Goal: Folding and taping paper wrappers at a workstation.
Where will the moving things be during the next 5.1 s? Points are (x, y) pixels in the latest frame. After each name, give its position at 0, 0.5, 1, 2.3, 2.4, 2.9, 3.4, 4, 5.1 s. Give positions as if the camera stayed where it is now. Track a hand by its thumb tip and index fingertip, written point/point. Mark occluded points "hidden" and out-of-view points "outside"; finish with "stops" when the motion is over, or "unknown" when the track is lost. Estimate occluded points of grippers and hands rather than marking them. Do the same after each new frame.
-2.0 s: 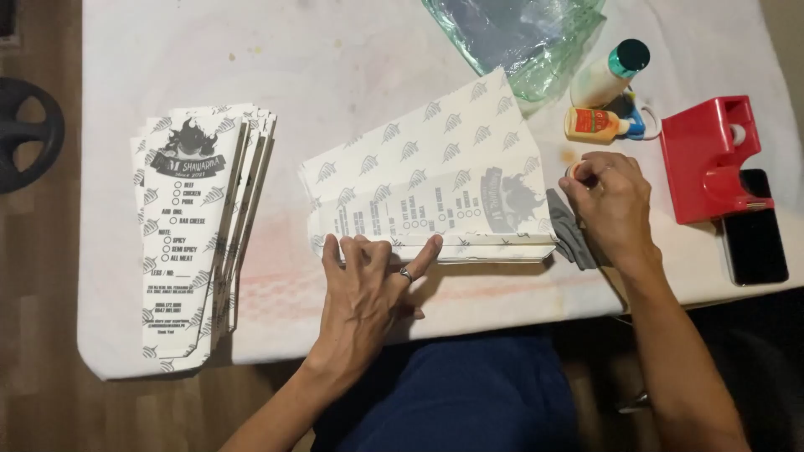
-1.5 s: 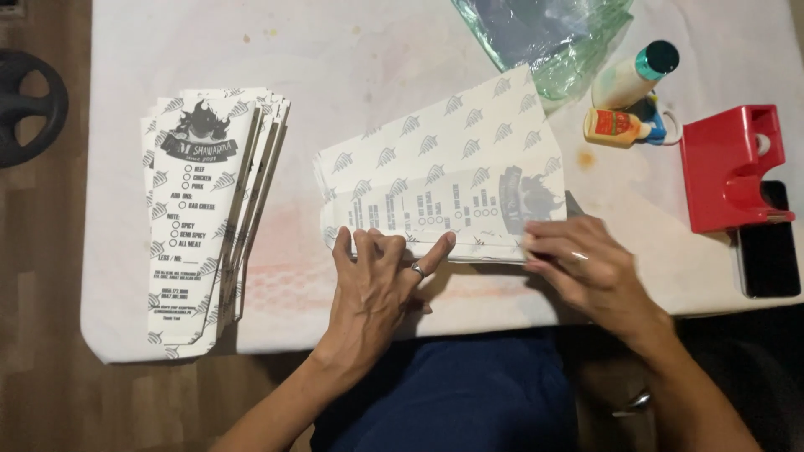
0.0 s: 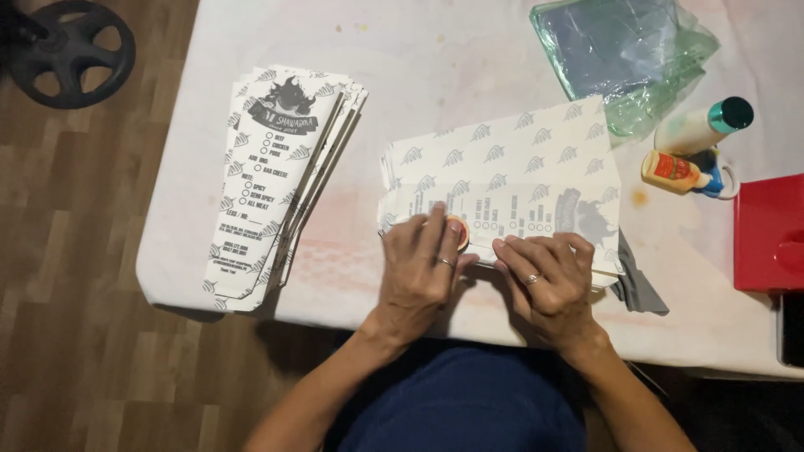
small round orange-rimmed jar: (456, 234) (357, 205) (346, 211) (346, 211) (346, 211) (346, 211) (346, 211) (346, 211) hidden
white printed shawarma paper wrapper: (500, 198) (507, 204) (510, 199) (517, 205) (515, 208) (517, 214) (523, 216) (519, 219) (491, 210)
left hand: (478, 251)/(456, 222) (369, 211)/(359, 196) (420, 257)/(417, 240) (491, 264)/(474, 221) (488, 259)/(472, 224) (444, 218)/(449, 217) (445, 215)/(448, 215) (450, 228)/(454, 228) (490, 271)/(482, 248)
right hand: (494, 259)/(495, 250) (497, 259)/(498, 246) (497, 248)/(499, 247) (498, 216)/(506, 217) (495, 225)/(499, 228) (498, 232)/(501, 235) (567, 254)/(568, 257) (565, 253)/(564, 256) (327, 223)/(325, 217)

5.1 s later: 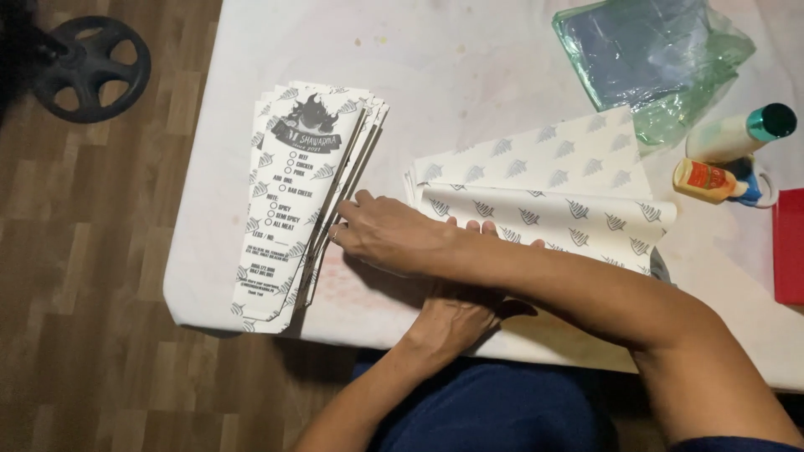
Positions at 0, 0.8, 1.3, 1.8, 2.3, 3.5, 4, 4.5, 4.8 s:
small round orange-rimmed jar: hidden hidden hidden (629, 194) (681, 222) (690, 222) stops
white printed shawarma paper wrapper: (534, 235) (533, 239) (530, 242) (536, 238) (535, 238) (302, 191) (298, 202) stops
white printed shawarma paper wrapper: (540, 168) (540, 168) (540, 168) (540, 168) (540, 168) (540, 168) (534, 207) stops
left hand: (529, 293)/(518, 268) (536, 319)/(531, 270) (529, 321)/(542, 249) (539, 320)/(545, 247) (495, 256)/(509, 248) (342, 244)/(277, 191) (503, 272)/(500, 247) (500, 267)/(498, 254) (500, 267)/(497, 260)
right hand: (358, 241)/(355, 235) (433, 203)/(417, 194) (530, 222)/(516, 196) (638, 220)/(629, 193) (671, 229)/(683, 206) (563, 296)/(577, 277) (566, 285)/(577, 270) (566, 284)/(569, 276) (564, 284)/(570, 279)

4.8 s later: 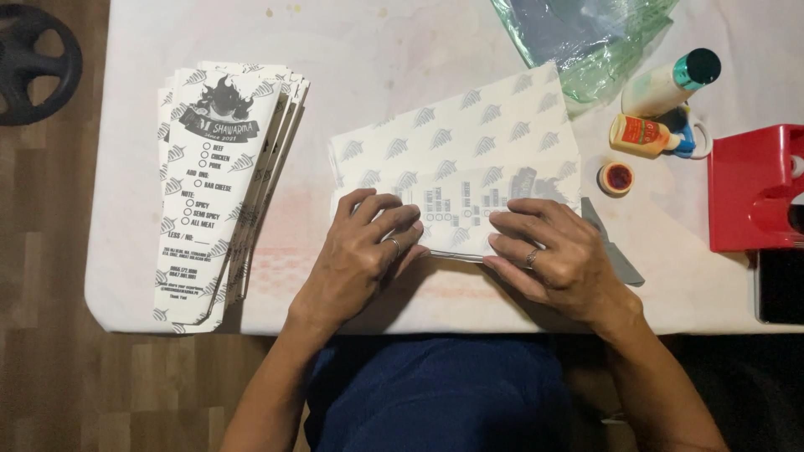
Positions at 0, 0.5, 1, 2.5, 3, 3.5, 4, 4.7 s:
left hand: (425, 243)/(421, 236) (421, 241)/(414, 239) (426, 238)/(417, 234) (367, 236)/(364, 234) (364, 226)/(360, 228) (366, 225)/(350, 224) stops
right hand: (487, 254)/(494, 249) (471, 251)/(472, 248) (472, 249)/(474, 248) (434, 245)/(439, 245) (444, 241)/(450, 244) (453, 237)/(453, 234) (446, 239)/(449, 239) (443, 238)/(447, 238)

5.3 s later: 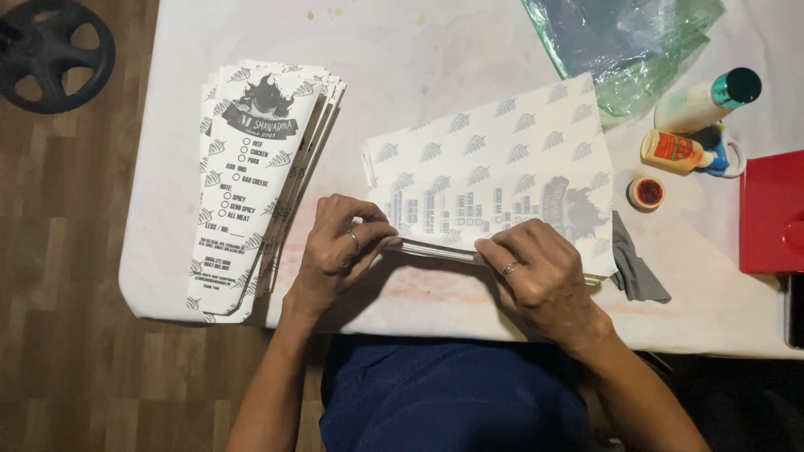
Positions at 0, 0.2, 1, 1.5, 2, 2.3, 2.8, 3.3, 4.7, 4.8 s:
small round orange-rimmed jar: (646, 193) (646, 193) (646, 193) (646, 193) (646, 193) (646, 193) (646, 193) (646, 193) (651, 191) (598, 222)
left hand: (396, 233)/(395, 233) (396, 234)/(393, 233) (397, 221)/(380, 230) (399, 222)/(381, 228) (422, 241)/(424, 232) (425, 267)/(446, 234) (452, 317)/(478, 247) (410, 257)/(500, 238) (419, 269)/(495, 238) (454, 311)/(496, 238)
right hand: (477, 247)/(480, 251) (481, 249)/(483, 255) (485, 237)/(485, 232) (486, 237)/(486, 230) (494, 240)/(499, 235) (518, 245)/(521, 241) (514, 245)/(521, 237) (549, 251)/(557, 247) (642, 193)/(657, 190) (591, 233)/(605, 216)

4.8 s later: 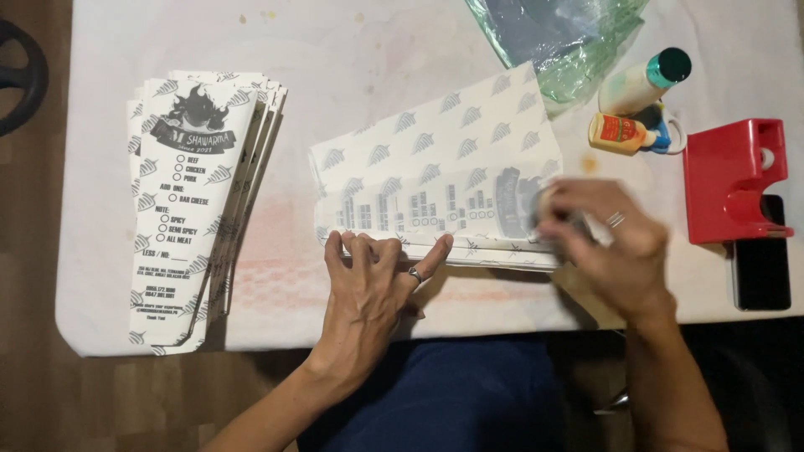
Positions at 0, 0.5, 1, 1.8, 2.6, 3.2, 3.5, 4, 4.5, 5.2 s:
small round orange-rimmed jar: (544, 211) (560, 253) (548, 248) (383, 238) (340, 234) (303, 236) (287, 236) stops
left hand: (418, 312)/(448, 236) (417, 313)/(446, 238) (417, 310)/(447, 235) (421, 283)/(403, 230) (346, 238)/(330, 215) (300, 239)/(283, 218) (338, 276)/(337, 250) (426, 267)/(424, 233) (438, 263)/(418, 226) (441, 263)/(420, 225)
right hand: (541, 222)/(551, 204) (556, 278)/(557, 255) (541, 269)/(546, 249) (376, 258)/(382, 199) (444, 256)/(441, 245) (446, 253)/(442, 246) (446, 240)/(450, 245) (438, 230)/(442, 234) (441, 90)/(445, 93) (453, 103)/(452, 87)

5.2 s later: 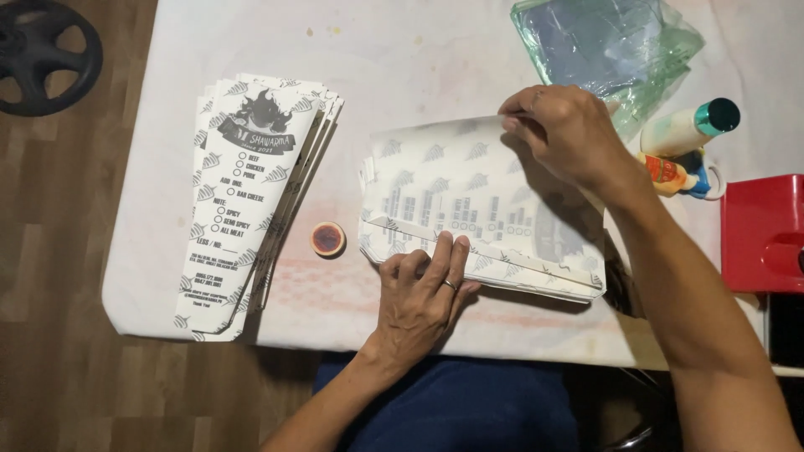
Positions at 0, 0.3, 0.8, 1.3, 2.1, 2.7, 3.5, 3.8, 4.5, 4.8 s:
white printed shawarma paper wrapper: (482, 201) (483, 199) (478, 210) (479, 228) (490, 228) (491, 232) (491, 232) (492, 231) (487, 211) (490, 207)
left hand: (480, 280)/(463, 241) (479, 280)/(464, 242) (478, 277)/(461, 240) (478, 279)/(464, 246) (435, 234)/(441, 228) (438, 236)/(443, 232) (454, 242)/(455, 237) (454, 236)/(464, 226) (436, 149)/(447, 133) (465, 129)/(459, 132)
right hand: (504, 129)/(504, 113) (507, 122)/(502, 112) (523, 158)/(523, 155) (497, 255)/(494, 252) (523, 258)/(523, 261) (534, 262)/(536, 265) (540, 261)/(542, 264) (541, 263)/(544, 253) (558, 141)/(564, 141) (597, 109)/(608, 112)

